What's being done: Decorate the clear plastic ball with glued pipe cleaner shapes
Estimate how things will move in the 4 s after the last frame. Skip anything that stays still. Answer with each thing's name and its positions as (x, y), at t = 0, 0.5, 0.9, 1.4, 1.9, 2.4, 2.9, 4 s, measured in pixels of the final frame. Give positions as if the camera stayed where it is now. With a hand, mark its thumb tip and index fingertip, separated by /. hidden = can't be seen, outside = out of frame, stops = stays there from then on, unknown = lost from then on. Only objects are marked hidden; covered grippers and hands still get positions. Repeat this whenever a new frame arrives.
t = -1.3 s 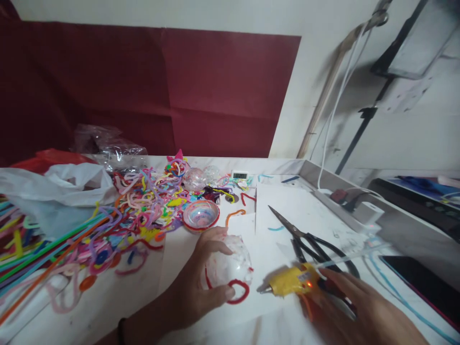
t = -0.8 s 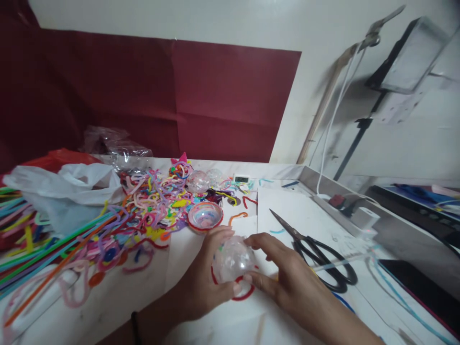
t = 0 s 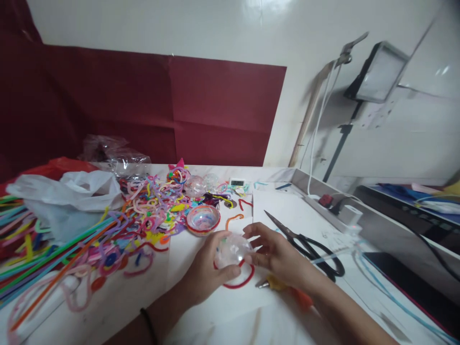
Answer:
yellow hot glue gun: (282, 283) (282, 283) (282, 283) (282, 283) (282, 283) (282, 283) hidden (287, 272)
left hand: (238, 269)/(231, 235) (226, 265)/(232, 234) (228, 263)/(230, 234) (224, 266)/(229, 239) (221, 270)/(229, 244) (220, 270)/(229, 246) (218, 270)/(230, 246) (224, 290)/(233, 246)
right hand: (244, 257)/(246, 239) (245, 250)/(242, 234) (242, 243)/(238, 233) (237, 246)/(232, 238) (243, 260)/(238, 251) (243, 265)/(237, 250) (243, 278)/(236, 250) (312, 295)/(310, 298)

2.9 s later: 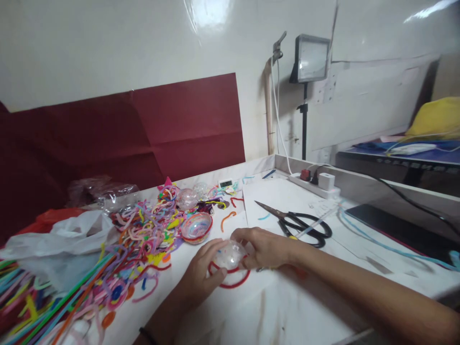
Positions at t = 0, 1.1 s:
left hand: (220, 270)/(227, 245) (231, 287)/(230, 244)
right hand: (242, 269)/(232, 246) (308, 264)/(308, 268)

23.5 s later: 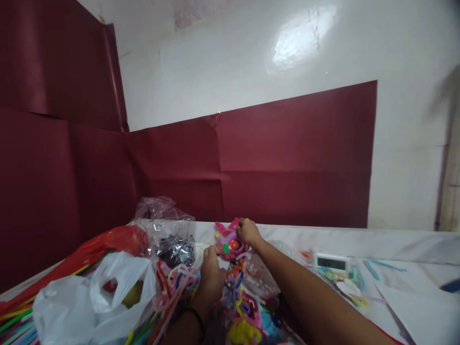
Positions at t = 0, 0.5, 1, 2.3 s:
left hand: (225, 264)/(222, 251) (226, 264)/(223, 251) (226, 257)/(222, 249) (236, 281)/(234, 272)
right hand: (232, 227)/(234, 224) (238, 230)/(241, 227) (250, 241)/(252, 236) (293, 327)/(281, 315)

